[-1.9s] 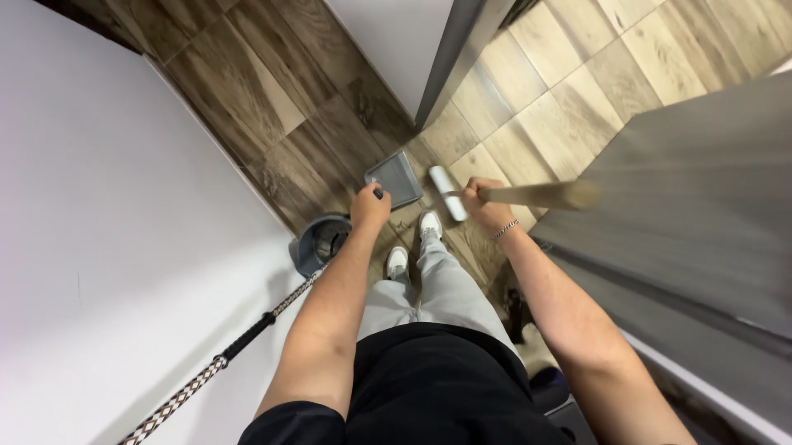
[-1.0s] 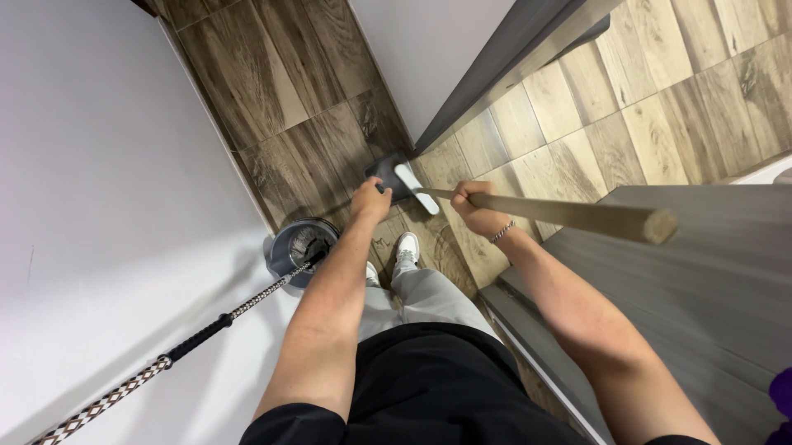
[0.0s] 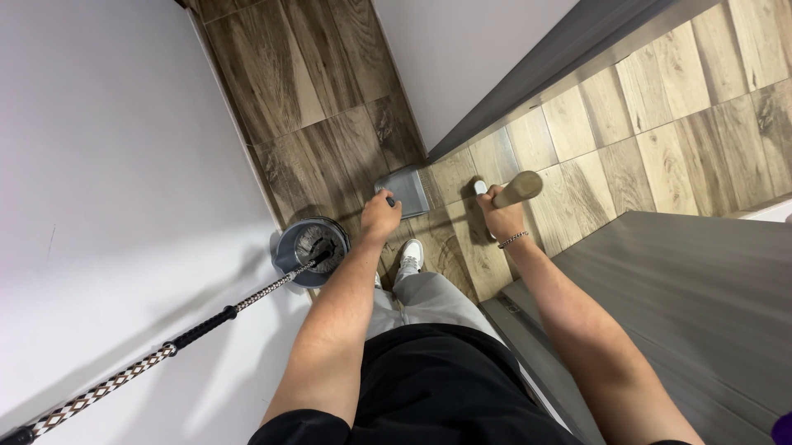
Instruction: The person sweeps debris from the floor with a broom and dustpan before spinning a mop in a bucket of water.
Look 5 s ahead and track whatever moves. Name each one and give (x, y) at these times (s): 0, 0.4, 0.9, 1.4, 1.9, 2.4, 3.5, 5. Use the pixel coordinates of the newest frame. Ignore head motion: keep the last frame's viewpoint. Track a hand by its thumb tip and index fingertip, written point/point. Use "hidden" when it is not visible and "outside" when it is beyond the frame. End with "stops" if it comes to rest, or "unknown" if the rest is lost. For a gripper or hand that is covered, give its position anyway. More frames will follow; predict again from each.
white broom with wooden handle: (505, 197) (541, 236) (558, 324) (595, 397) (601, 409) (592, 403) (565, 317) (327, 137)
gray long-handled dustpan: (403, 192) (404, 194) (438, 215) (531, 194) (541, 180) (539, 183) (466, 206) (291, 189)
left hand: (399, 204)/(392, 200) (399, 210)/(392, 200) (415, 231)/(419, 229) (458, 240)/(463, 240) (456, 230)/(461, 230) (445, 229)/(451, 227) (404, 214)/(408, 212) (220, 197)/(214, 194)
right hand: (482, 199)/(485, 206) (504, 222)/(512, 239) (538, 289)/(528, 309) (586, 345)/(563, 363) (593, 352)/(567, 369) (587, 347)/(561, 366) (539, 281)/(532, 305) (306, 131)/(325, 153)

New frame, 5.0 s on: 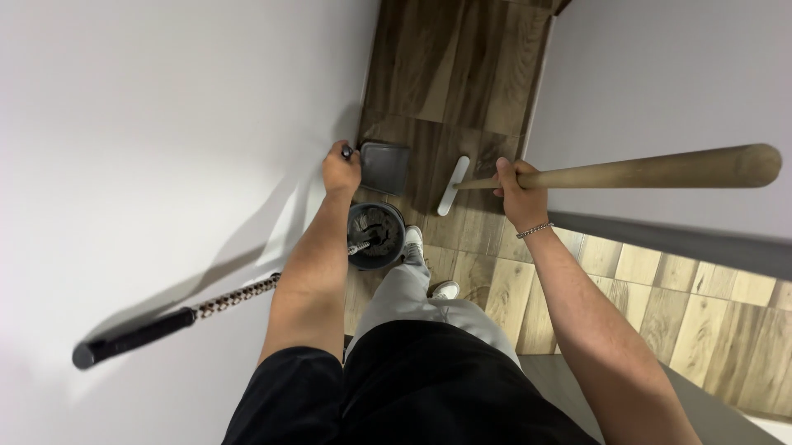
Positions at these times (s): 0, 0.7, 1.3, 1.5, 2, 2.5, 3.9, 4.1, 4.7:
white broom with wooden handle: (532, 180) (484, 150) (369, 98) (355, 84) (331, 76) (344, 96) stops
mop with patterned handle: (254, 290) (254, 290) (254, 290) (254, 290) (254, 290) (293, 278) (404, 335) (444, 351) (554, 442)
blue-gray round bucket: (374, 235) (374, 235) (374, 235) (374, 235) (374, 235) (374, 235) (367, 234) (386, 238) (498, 297)
left hand: (354, 152)/(346, 145) (331, 146)/(311, 146) (347, 182)/(346, 179) (361, 198)/(362, 199) (358, 216)/(360, 217) (321, 251)/(323, 255) (433, 331)/(406, 342) (466, 365)/(442, 374) outside
right hand: (500, 157)/(500, 184) (443, 149)/(451, 159) (361, 127)/(371, 117) (355, 112)/(365, 104) (344, 105)/(343, 86) (352, 172)/(345, 154) (388, 283)/(407, 258) (432, 300)/(448, 278) (494, 317)/(511, 300)

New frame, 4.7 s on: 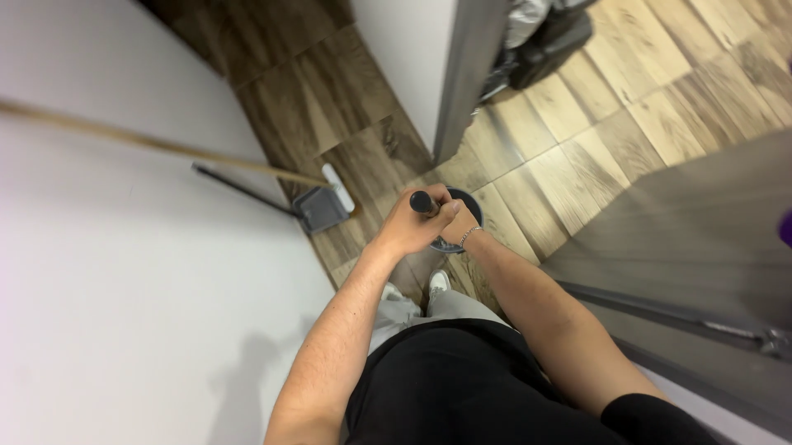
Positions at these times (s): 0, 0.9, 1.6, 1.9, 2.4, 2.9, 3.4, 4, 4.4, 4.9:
mop with patterned handle: (426, 206) (544, 140) (599, 149) (536, 171) (637, 149) (585, 144) (543, 131) (505, 161) (503, 158) (535, 153)
left hand: (456, 200)/(447, 219) (523, 150)/(505, 169) (577, 113)/(536, 139) (508, 180)/(492, 188) (607, 109)/(566, 129) (547, 156)/(522, 174) (571, 114)/(533, 125) (538, 156)/(507, 171) (560, 133)/(535, 141) (565, 123)/(526, 146)
right hand: (422, 210)/(431, 192) (505, 228)/(513, 224) (513, 217)/(520, 211) (511, 225)/(513, 220) (507, 225)/(510, 219) (503, 228)/(505, 222) (521, 213)/(520, 208) (528, 201)/(525, 195) (540, 207)/(537, 199) (531, 207)/(528, 200)

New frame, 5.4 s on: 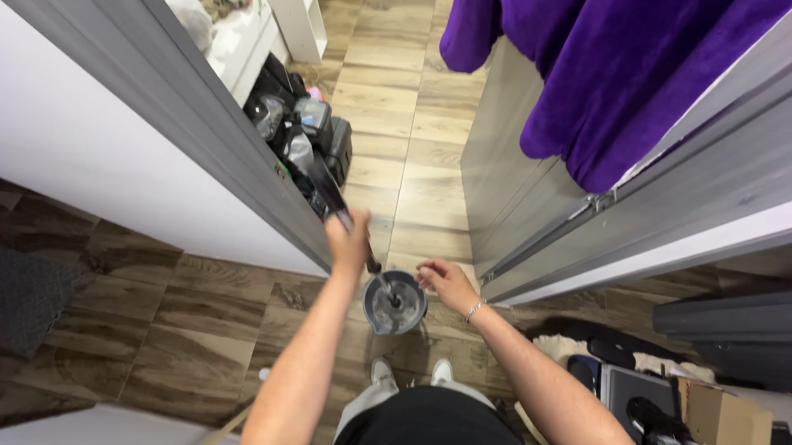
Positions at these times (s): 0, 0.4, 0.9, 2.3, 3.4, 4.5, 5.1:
left hand: (364, 213)/(360, 230) (362, 185)/(363, 216) (372, 217)/(369, 234) (362, 181)/(355, 213) (371, 206)/(370, 236) (372, 237)/(371, 259) (349, 194)/(350, 222)
right hand: (422, 270)/(416, 267) (419, 265)/(412, 263) (419, 275)/(412, 273) (412, 278)/(406, 276) (411, 283)/(405, 283) (413, 286)/(407, 286) (411, 290)/(406, 289)

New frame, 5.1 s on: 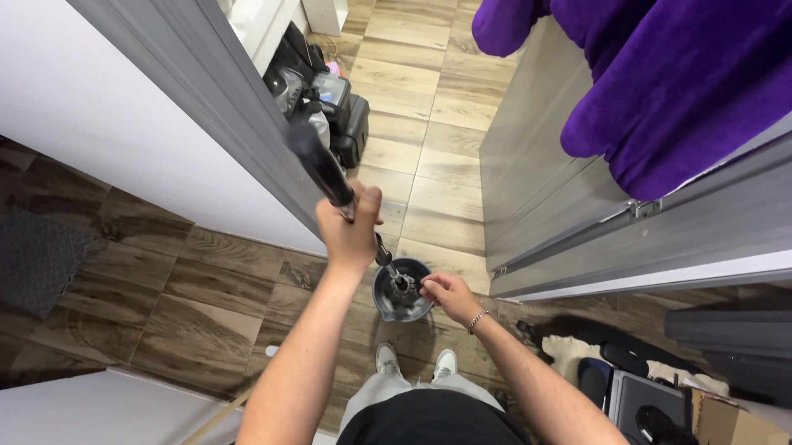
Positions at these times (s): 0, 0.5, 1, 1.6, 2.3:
mop with patterned handle: (377, 251) (365, 258) (346, 282) (282, 301) (259, 385)
left hand: (377, 186)/(375, 215) (372, 244)/(367, 247) (359, 266)/(363, 278) (281, 275)/(311, 293) (265, 299)/(296, 318)
right hand: (427, 283)/(421, 281) (428, 287)/(423, 285) (436, 298)/(433, 302) (407, 293)/(403, 301) (388, 294)/(388, 303)

